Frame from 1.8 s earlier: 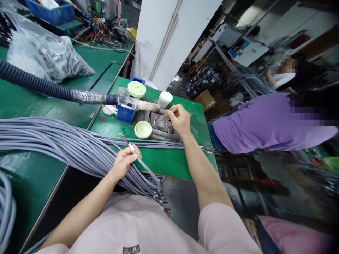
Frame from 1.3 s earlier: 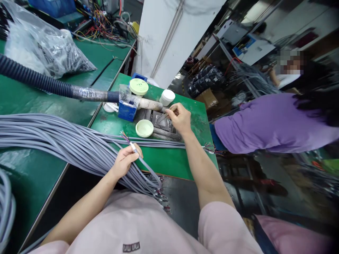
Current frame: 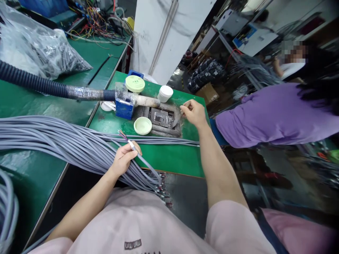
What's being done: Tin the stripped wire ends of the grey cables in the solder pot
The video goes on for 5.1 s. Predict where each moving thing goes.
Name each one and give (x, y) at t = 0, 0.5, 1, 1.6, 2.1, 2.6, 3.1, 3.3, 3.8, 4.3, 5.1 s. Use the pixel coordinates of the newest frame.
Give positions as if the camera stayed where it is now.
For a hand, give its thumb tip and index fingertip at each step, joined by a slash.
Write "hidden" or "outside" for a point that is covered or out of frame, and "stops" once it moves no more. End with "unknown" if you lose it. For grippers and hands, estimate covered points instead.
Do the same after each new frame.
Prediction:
metal scraper with wooden handle: (178, 118) (174, 110) stops
grey cable with stripped ends: (137, 153) (143, 154) (142, 181) (142, 188) (146, 185) (161, 206) (192, 163) (218, 164) (210, 195) (178, 188) (169, 185)
left hand: (137, 151)/(141, 154) (145, 153)/(143, 158) (140, 164)/(140, 180) (138, 172)/(144, 187) (147, 170)/(144, 189) (157, 151)/(157, 144) (162, 168)/(159, 168) (162, 167)/(160, 166) (172, 177)/(174, 171) (171, 182)/(168, 178) (157, 163)/(154, 162)
right hand: (181, 107)/(184, 109) (168, 126)/(167, 131) (141, 186)/(156, 198) (141, 193)/(154, 207) (144, 192)/(156, 205) (163, 208)/(163, 216) (199, 156)/(190, 152) (230, 159)/(223, 158) (209, 187)/(197, 177) (173, 188)/(166, 183) (165, 186)/(159, 181)

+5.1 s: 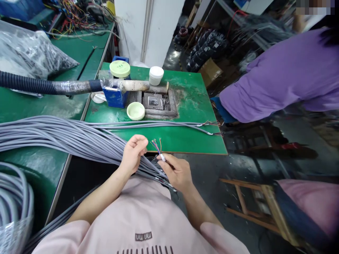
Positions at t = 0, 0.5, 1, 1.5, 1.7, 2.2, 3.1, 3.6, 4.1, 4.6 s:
grey cable with stripped ends: (164, 160) (160, 161) (158, 159) (157, 157) (156, 156) (158, 156) (156, 144) (160, 126) (155, 118) (157, 114)
left hand: (149, 140)/(147, 141) (154, 152)/(153, 150) (153, 147)/(152, 148) (152, 149)/(152, 149) (152, 145)/(152, 144) (153, 148)/(152, 148) (149, 142)/(146, 145) (136, 137)/(137, 137) stops
right hand: (160, 161)/(155, 158) (156, 161)/(154, 162) (155, 160)/(151, 160) (153, 157)/(149, 155) (153, 156)/(150, 155) (151, 156)/(150, 160) (150, 142)/(151, 147) (139, 112)/(145, 116) (136, 109)/(138, 112) (142, 103)/(144, 106)

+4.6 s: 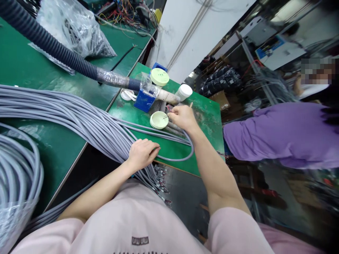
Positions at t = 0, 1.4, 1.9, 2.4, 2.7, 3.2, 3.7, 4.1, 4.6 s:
grey cable with stripped ends: (184, 131) (189, 128) (178, 133) (191, 130) (189, 129) (193, 132) (182, 159) (179, 156) (174, 159)
left hand: (159, 148)/(158, 148) (160, 148)/(158, 148) (159, 148)/(157, 148) (159, 148)/(158, 148) (159, 148)/(158, 148) (159, 148)/(158, 148) (170, 139)/(167, 136) (173, 149)/(180, 149) (174, 155)/(178, 152)
right hand: (170, 114)/(169, 117) (176, 113)/(178, 118) (161, 117)/(161, 119) (181, 113)/(181, 117) (182, 116)/(181, 120) (183, 115)/(184, 121) (169, 136)/(171, 145) (178, 151)/(173, 137) (175, 159)/(175, 145)

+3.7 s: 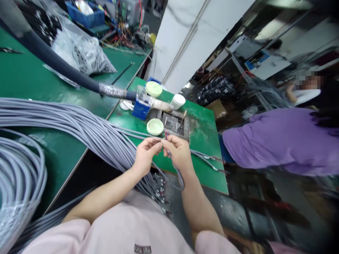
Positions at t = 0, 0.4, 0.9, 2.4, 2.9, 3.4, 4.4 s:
grey cable with stripped ends: (174, 162) (170, 158) (167, 162) (154, 154) (180, 126) (174, 125) (188, 118)
left hand: (162, 144)/(161, 141) (165, 152)/(170, 151) (166, 157)/(171, 156) (155, 151)/(158, 154) (153, 153)/(154, 152) stops
right hand: (161, 140)/(164, 149) (170, 154)/(166, 141) (168, 162)/(168, 149) (156, 167)/(151, 161) (174, 122)/(169, 121) (164, 122)/(160, 122) (185, 116)/(182, 118)

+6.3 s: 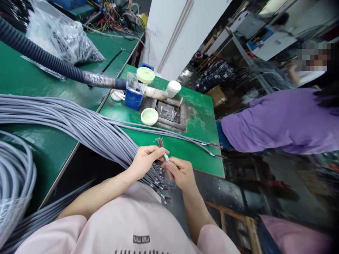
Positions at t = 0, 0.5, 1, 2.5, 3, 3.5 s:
left hand: (167, 149)/(167, 157) (168, 148)/(161, 155) (167, 148)/(157, 156) unknown

